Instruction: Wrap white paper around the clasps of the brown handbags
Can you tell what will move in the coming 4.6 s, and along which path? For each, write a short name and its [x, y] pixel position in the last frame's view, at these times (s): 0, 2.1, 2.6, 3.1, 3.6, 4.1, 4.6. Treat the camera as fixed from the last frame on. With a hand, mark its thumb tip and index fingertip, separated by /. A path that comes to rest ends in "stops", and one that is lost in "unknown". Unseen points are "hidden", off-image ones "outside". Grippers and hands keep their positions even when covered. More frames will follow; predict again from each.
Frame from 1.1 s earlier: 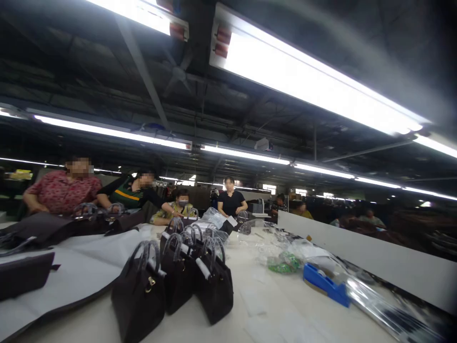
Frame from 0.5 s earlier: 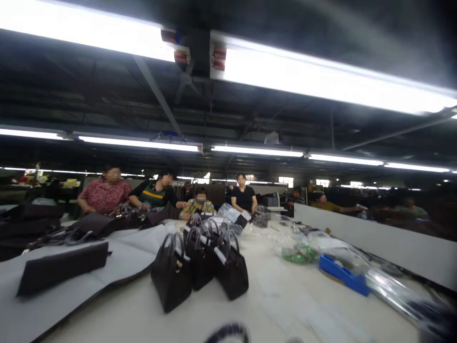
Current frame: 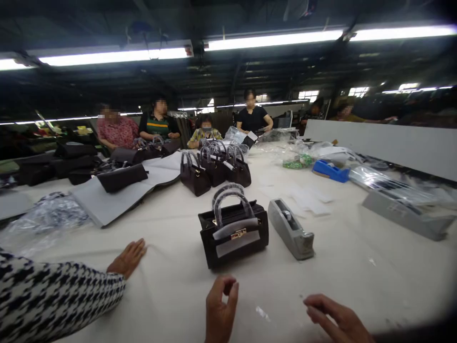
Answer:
small brown handbag with gold clasp: [233, 233] [238, 230] [237, 229] [237, 227] [237, 225] stops
white wrapping paper sheet: [236, 238] [237, 230] [238, 230] [238, 230] [239, 229] [243, 235] [242, 235]
left hand: [235, 283]/[235, 285] [235, 236]/[236, 234] unknown
right hand: [309, 307]/[305, 304] [246, 233]/[242, 235] unknown

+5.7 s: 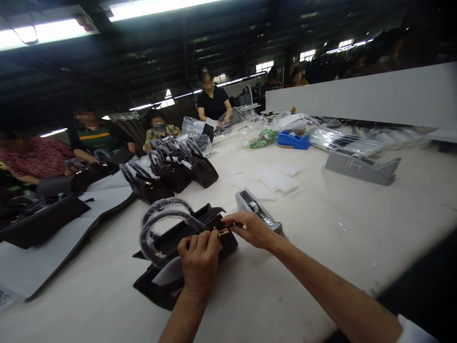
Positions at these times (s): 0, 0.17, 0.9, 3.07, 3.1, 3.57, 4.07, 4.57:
small brown handbag with gold clasp: [184, 255] [185, 253] [181, 255] hidden hidden hidden [159, 261] [156, 265]
white wrapping paper sheet: [175, 272] [176, 269] [169, 270] hidden hidden hidden [149, 276] [162, 275]
right hand: [229, 227]/[221, 223] [230, 224]/[222, 215] [218, 228]/[209, 213] unknown

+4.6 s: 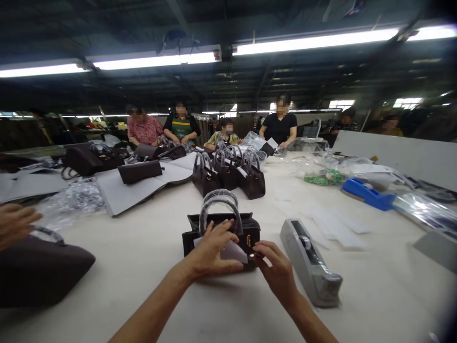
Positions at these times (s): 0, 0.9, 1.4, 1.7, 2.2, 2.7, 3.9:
left hand: [240, 268]/[240, 245] [229, 249]/[234, 246] [227, 250]/[234, 248] [227, 253]/[233, 250] [230, 254]/[233, 247] [228, 258]/[235, 240] [236, 252]/[246, 247]
right hand: [258, 255]/[253, 251] [257, 250]/[263, 252] [255, 247]/[251, 247] [251, 237]/[247, 236] [242, 248]/[238, 250] [244, 254]/[237, 253] [253, 246]/[249, 241]

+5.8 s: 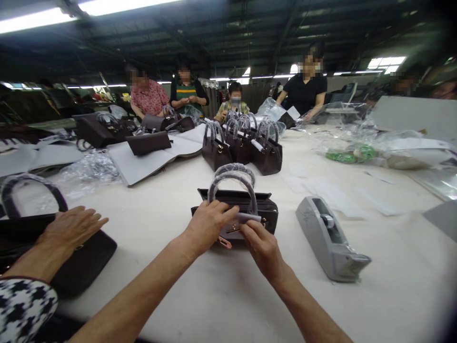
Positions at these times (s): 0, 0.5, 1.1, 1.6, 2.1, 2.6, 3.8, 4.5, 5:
white wrapping paper sheet: [236, 226] [234, 230] [237, 230] [238, 228] [234, 221] [221, 222] [220, 227] [221, 223] [224, 218]
right hand: [246, 235]/[238, 228] [243, 235]/[240, 234] [246, 242]/[240, 238] [248, 230]/[241, 228] [241, 249]/[241, 238] [216, 233]/[210, 234] [216, 220]/[215, 224] [213, 219]/[214, 215] [213, 213]/[212, 212]

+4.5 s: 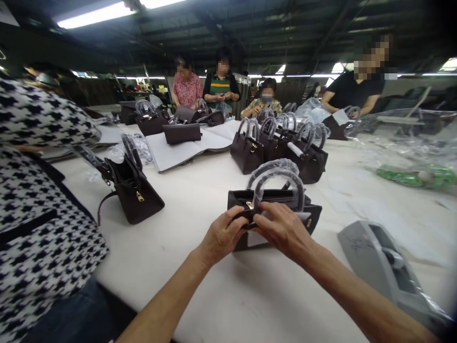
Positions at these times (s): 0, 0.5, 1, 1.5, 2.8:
white wrapping paper sheet: [264, 232] [268, 227] [270, 226] [272, 226] [288, 230]
left hand: [242, 230]/[247, 222] [243, 226]/[248, 217] [245, 225]/[250, 220] [247, 223]/[249, 223] [279, 232]/[280, 230]
right hand: [255, 226]/[255, 221] [255, 218]/[253, 217] [262, 219]/[257, 212] [273, 228]/[279, 240] [303, 227]/[300, 216]

